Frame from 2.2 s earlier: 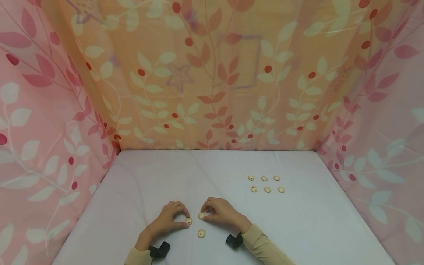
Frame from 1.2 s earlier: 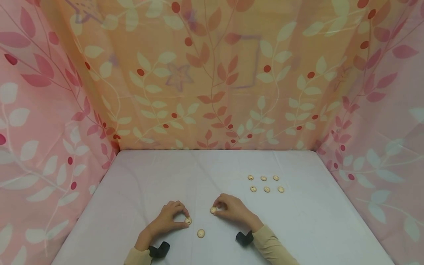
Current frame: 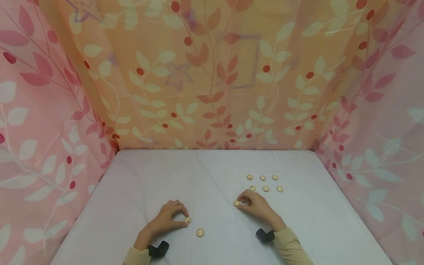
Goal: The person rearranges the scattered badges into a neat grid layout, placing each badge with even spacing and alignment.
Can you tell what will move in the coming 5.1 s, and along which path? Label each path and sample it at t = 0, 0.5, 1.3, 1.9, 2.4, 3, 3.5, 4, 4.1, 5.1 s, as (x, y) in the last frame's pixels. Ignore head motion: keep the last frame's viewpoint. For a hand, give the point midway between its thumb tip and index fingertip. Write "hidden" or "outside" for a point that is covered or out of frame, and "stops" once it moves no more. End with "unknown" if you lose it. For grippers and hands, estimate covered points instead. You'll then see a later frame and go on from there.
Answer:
round cream badge: (237, 203) (247, 202) (256, 201) stops
right hand: (237, 205) (247, 204) (257, 203) (257, 203) (257, 203) (255, 204) (245, 207) (234, 210) (231, 211) (208, 221)

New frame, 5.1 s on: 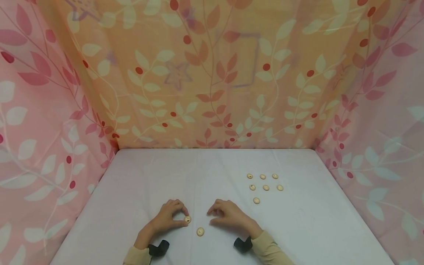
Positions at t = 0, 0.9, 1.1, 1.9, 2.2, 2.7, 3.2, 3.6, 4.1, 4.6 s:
round cream badge: (200, 231) (200, 232) (200, 232) (200, 231) (203, 228) (211, 221) (221, 214) (230, 210) (239, 206) (248, 202)
right hand: (208, 220) (198, 234) (198, 234) (199, 233) (202, 231) (210, 224) (221, 217) (229, 213) (239, 208) (248, 206)

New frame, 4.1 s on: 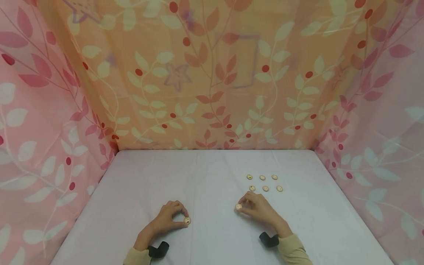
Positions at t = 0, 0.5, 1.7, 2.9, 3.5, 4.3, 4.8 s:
round cream badge: (239, 207) (248, 203) (273, 200) (285, 201) stops
round cream badge with dark mark: (187, 220) (187, 220) (188, 220) (188, 219) (189, 218) (200, 214) (210, 212)
left hand: (186, 223) (186, 223) (186, 222) (186, 223) (188, 221) (199, 217) (209, 215)
right hand: (238, 209) (247, 207) (273, 203) (286, 203) stops

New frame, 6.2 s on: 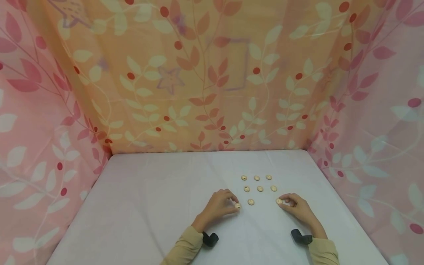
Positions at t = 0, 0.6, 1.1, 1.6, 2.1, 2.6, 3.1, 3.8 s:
round cream badge with dark mark: (237, 206) (248, 206) (255, 203) (262, 202) stops
left hand: (238, 209) (248, 208) (256, 205) (262, 205) (265, 204) (265, 202) (263, 201) (248, 192)
right hand: (280, 204) (280, 204) (280, 204) (280, 203) (280, 203) (280, 203) (279, 202) (278, 194)

